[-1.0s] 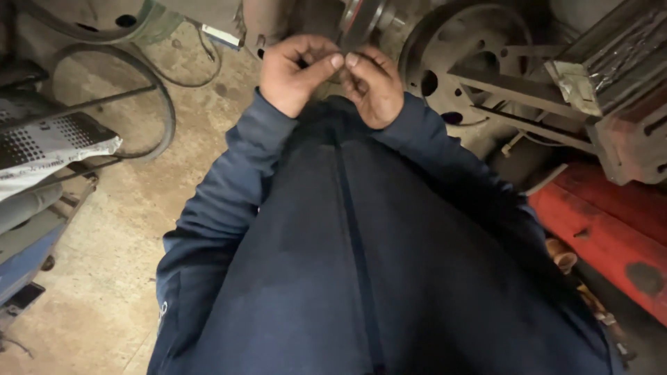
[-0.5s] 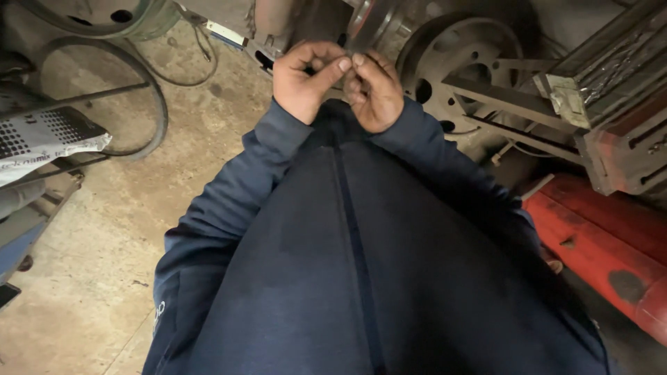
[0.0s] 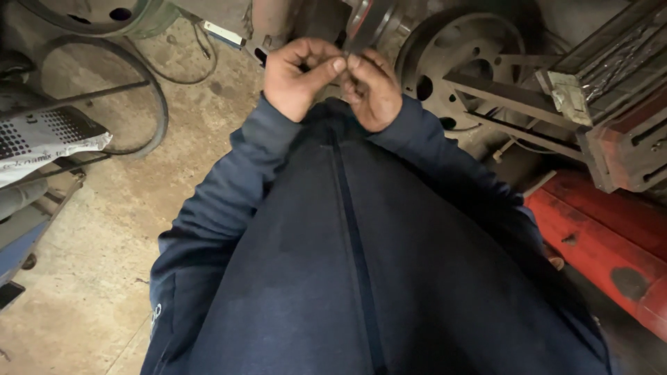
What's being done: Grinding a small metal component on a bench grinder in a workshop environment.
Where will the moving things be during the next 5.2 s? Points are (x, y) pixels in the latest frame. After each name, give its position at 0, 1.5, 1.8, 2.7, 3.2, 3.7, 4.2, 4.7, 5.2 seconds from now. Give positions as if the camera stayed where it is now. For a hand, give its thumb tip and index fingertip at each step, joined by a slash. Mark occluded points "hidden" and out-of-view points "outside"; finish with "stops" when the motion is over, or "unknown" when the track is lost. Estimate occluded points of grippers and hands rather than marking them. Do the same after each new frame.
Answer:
small cylindrical metal component: (346, 57) (349, 55) (351, 54) (346, 63) (344, 65) (341, 76) (346, 71) (346, 56) (348, 54)
left hand: (338, 62)/(337, 56) (343, 62)/(338, 53) (342, 56)/(337, 55) (339, 67)/(334, 60) (340, 69)/(336, 61) (332, 85)/(333, 67) (338, 78)/(340, 65) (337, 63)/(339, 55) (340, 59)/(341, 51)
right hand: (358, 58)/(352, 66) (360, 59)/(356, 64) (362, 56)/(348, 59) (351, 68)/(347, 62) (355, 69)/(343, 70) (344, 79)/(334, 84) (357, 74)/(347, 70) (359, 61)/(352, 67) (361, 58)/(351, 59)

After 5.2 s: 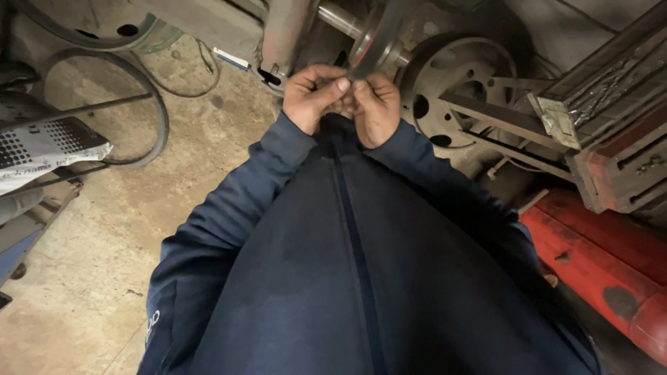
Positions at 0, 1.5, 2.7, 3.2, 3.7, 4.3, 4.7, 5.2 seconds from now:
small cylindrical metal component: (350, 78) (353, 78) (347, 103) (350, 96) (354, 81) (353, 80) (354, 81) (351, 122)
left hand: (342, 82)/(343, 75) (345, 81)/(342, 79) (339, 111)/(334, 100) (339, 103)/(334, 90) (346, 85)/(341, 74) (345, 82)/(339, 73) (346, 83)/(340, 74) (340, 126)/(335, 111)
right hand: (362, 82)/(352, 83) (365, 80)/(356, 94) (354, 107)/(349, 100) (361, 98)/(347, 93) (365, 81)/(347, 81) (363, 84)/(349, 81) (364, 84)/(352, 80) (364, 122)/(349, 119)

